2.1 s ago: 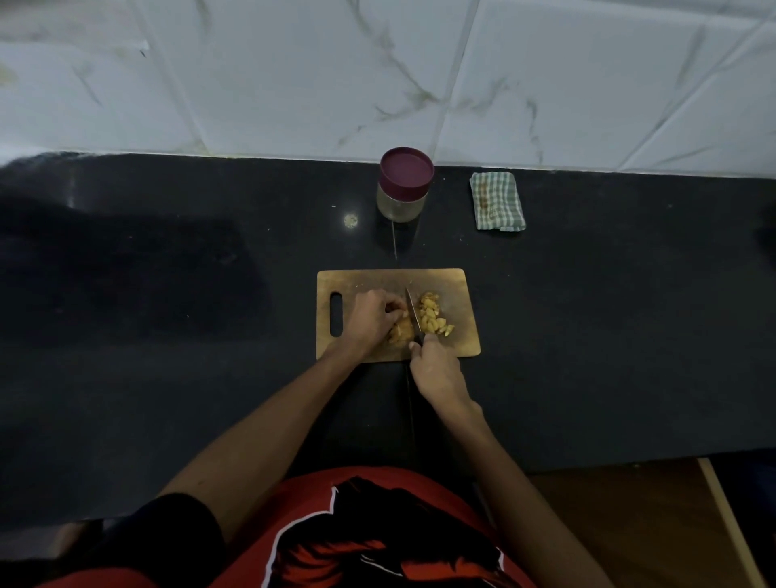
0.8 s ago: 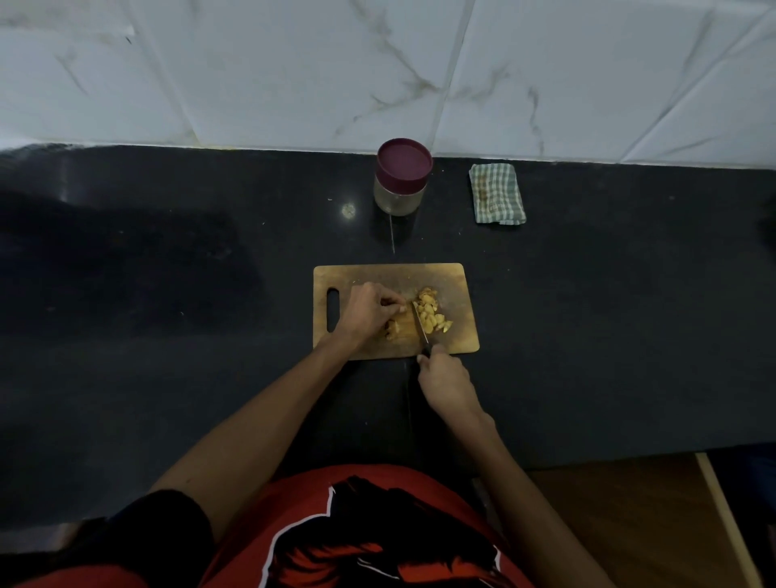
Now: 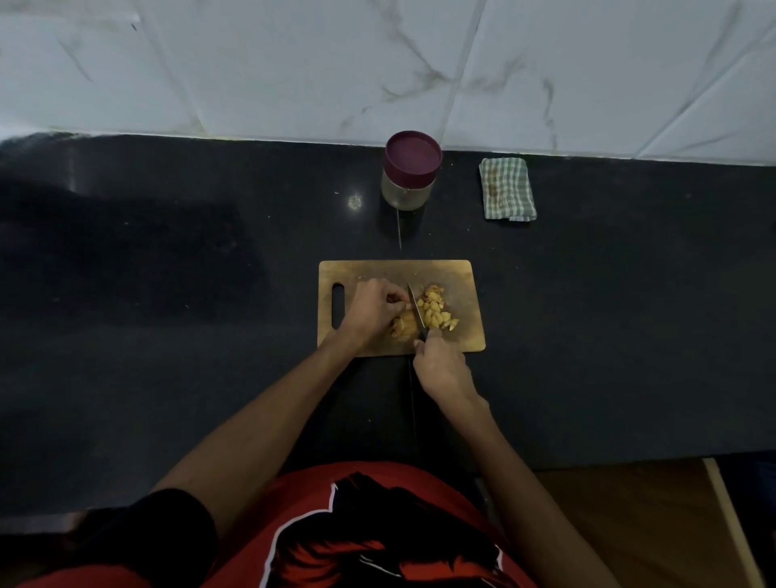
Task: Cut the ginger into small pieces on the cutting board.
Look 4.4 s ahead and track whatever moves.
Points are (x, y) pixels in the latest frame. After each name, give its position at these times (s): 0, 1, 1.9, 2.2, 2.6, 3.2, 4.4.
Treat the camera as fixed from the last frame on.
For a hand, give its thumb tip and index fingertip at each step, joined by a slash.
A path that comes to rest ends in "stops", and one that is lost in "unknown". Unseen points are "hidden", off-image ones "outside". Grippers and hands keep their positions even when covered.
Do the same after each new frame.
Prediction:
small black-handled knife: (421, 323) (427, 339) (435, 330) (431, 330) (422, 329) (412, 327) (412, 345)
ginger chunk: (398, 326) (398, 326) (398, 318) stops
left hand: (404, 303)/(408, 299) (405, 302)/(408, 298) (401, 321)/(402, 313) (402, 312)/(402, 307) (396, 306)/(403, 298) (395, 313)/(396, 299) (395, 315)/(396, 307)
right hand: (417, 339)/(422, 339) (422, 357)/(429, 360) (428, 346)/(428, 354) (424, 346)/(425, 356) (416, 342)/(420, 350) (410, 346)/(416, 352) (410, 363)/(416, 364)

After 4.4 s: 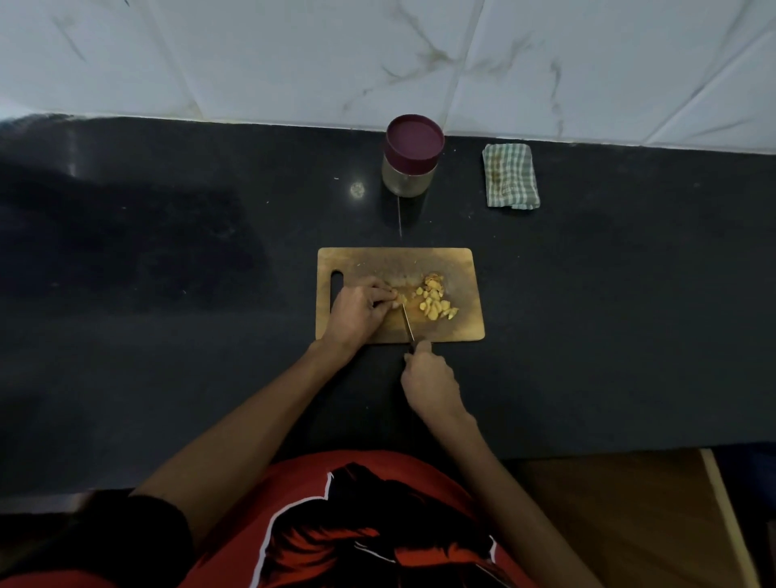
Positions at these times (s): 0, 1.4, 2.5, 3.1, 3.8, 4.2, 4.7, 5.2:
small black-handled knife: (410, 333) (405, 306) (407, 315) (405, 317) (406, 319) (404, 313) (408, 328) (402, 311)
right hand: (408, 351)/(414, 352) (402, 322)/(408, 319) (404, 331)/(410, 335) (404, 336)/(410, 339) (404, 341)/(408, 342) (403, 330)/(409, 326) (407, 349)/(413, 350) (403, 334)/(410, 328)

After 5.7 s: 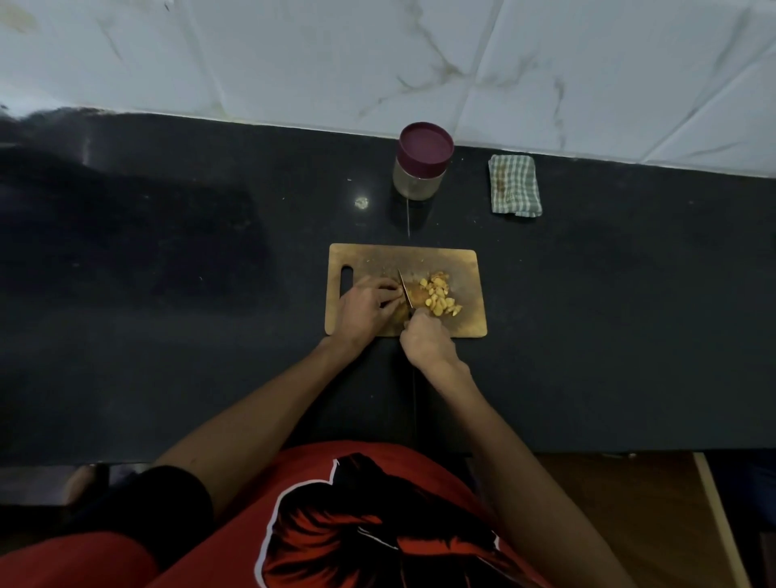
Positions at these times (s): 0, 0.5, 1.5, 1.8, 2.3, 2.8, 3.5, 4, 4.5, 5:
small black-handled knife: (409, 306) (414, 318) (439, 317) (433, 317) (418, 314) (411, 312) (408, 303) (413, 331) (428, 320) (410, 314)
right hand: (406, 324)/(416, 318) (412, 338)/(417, 341) (431, 330)/(430, 340) (424, 331)/(423, 342) (411, 328)/(414, 337) (407, 329)/(414, 334) (404, 319)/(409, 319) (409, 350)/(415, 355) (420, 338)/(425, 342) (405, 330)/(411, 333)

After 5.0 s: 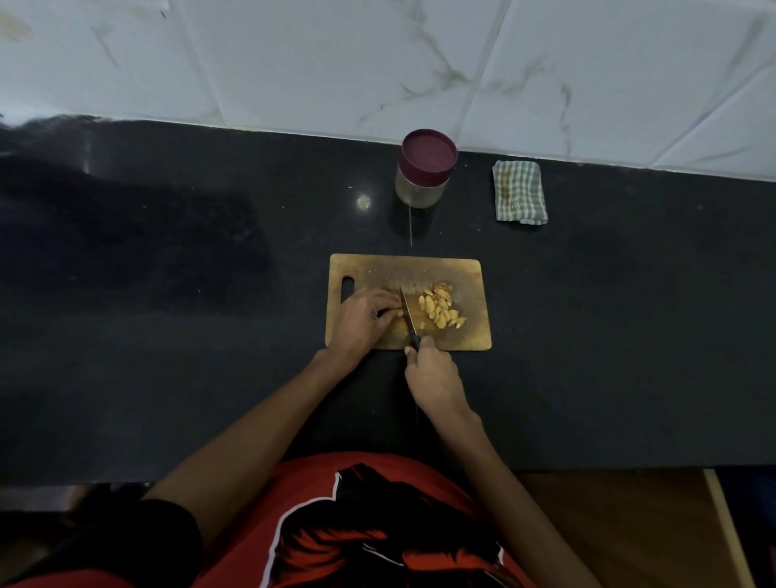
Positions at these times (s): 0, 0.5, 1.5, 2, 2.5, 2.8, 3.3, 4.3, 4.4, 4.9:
small black-handled knife: (412, 327) (412, 329) (406, 315) (410, 330) (408, 328) (411, 322) (419, 332) (407, 313) (408, 314) (424, 339)
right hand: (407, 345)/(414, 346) (407, 348)/(413, 347) (404, 337)/(410, 331) (410, 351)/(414, 354) (407, 348)/(412, 350) (407, 339)/(412, 345) (416, 350)/(421, 360) (412, 336)/(414, 332) (412, 336)/(415, 332) (423, 355)/(428, 365)

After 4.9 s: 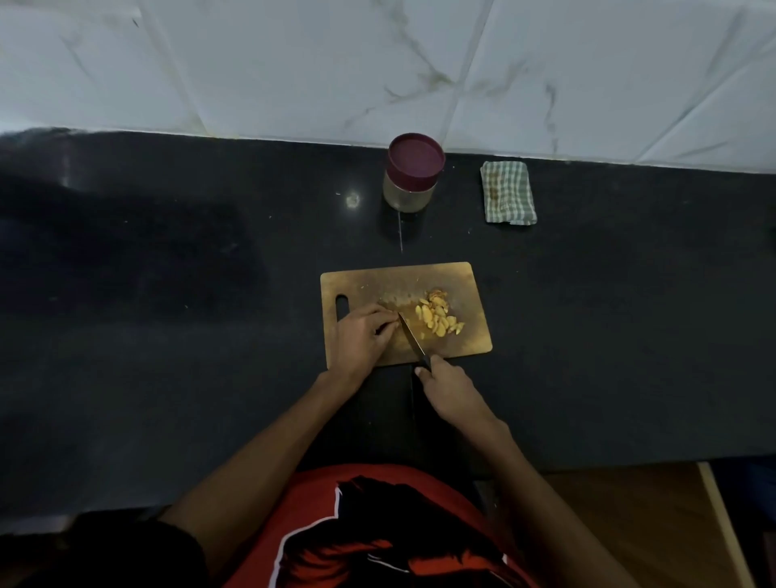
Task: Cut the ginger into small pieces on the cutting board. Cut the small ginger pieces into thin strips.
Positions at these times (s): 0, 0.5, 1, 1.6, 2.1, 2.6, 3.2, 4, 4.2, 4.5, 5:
small black-handled knife: (418, 347) (432, 347) (453, 348) (482, 323) (481, 331) (460, 333) (404, 326) (458, 308) (429, 318) (418, 327) (426, 325)
pile of ginger slices: (436, 314) (436, 314) (436, 316) (432, 315) (428, 312) (428, 312) (389, 304) stops
left hand: (394, 324)/(396, 317) (401, 325)/(405, 315) (396, 328)/(403, 318) (405, 350)/(407, 327) (395, 361)/(391, 338) (415, 366)/(429, 342) (361, 356)/(379, 330) (368, 338)/(383, 317) stops
right hand: (418, 364)/(424, 373) (427, 363)/(427, 369) (447, 364)/(445, 367) (486, 343)/(485, 334) (484, 348)/(482, 336) (457, 351)/(458, 335) (403, 342)/(404, 321) (448, 325)/(451, 311) (423, 333)/(424, 313) (415, 342)/(414, 322) (425, 339)/(423, 324)

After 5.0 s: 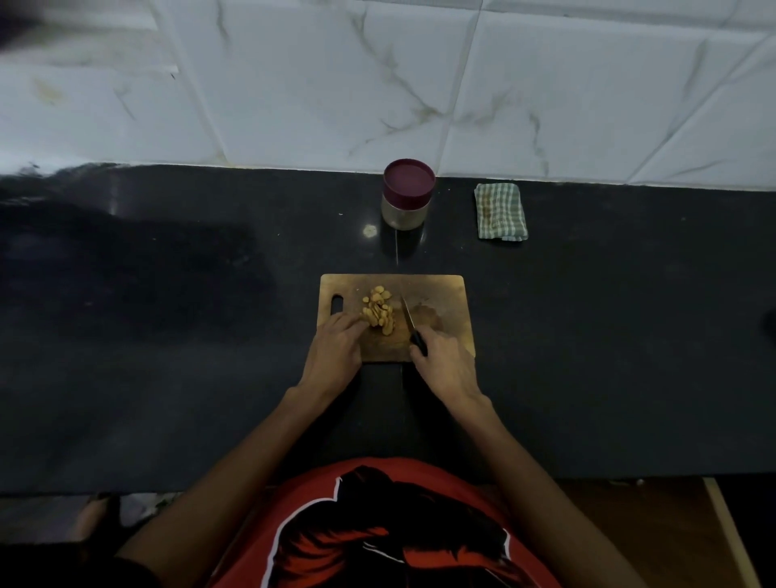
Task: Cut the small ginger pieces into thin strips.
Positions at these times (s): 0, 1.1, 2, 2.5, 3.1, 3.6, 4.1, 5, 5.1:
small black-handled knife: (413, 330) (451, 329) (455, 333) (465, 333) (463, 338) (458, 331) (446, 333) (438, 330) (437, 332)
long ginger slice: hidden hidden (375, 315) (429, 318) stops
left hand: (354, 337)/(370, 320) (373, 324)/(372, 304) (368, 312)/(381, 310) (426, 308)/(428, 311) (420, 319)/(425, 303) (429, 325)/(431, 298) (424, 320)/(430, 301) stops
right hand: (412, 342)/(411, 329) (451, 345)/(449, 329) (455, 346)/(451, 334) (463, 347)/(462, 329) (462, 353)/(460, 339) (458, 346)/(454, 332) (441, 344)/(440, 345) (438, 349)/(439, 347) (436, 353)/(439, 351)

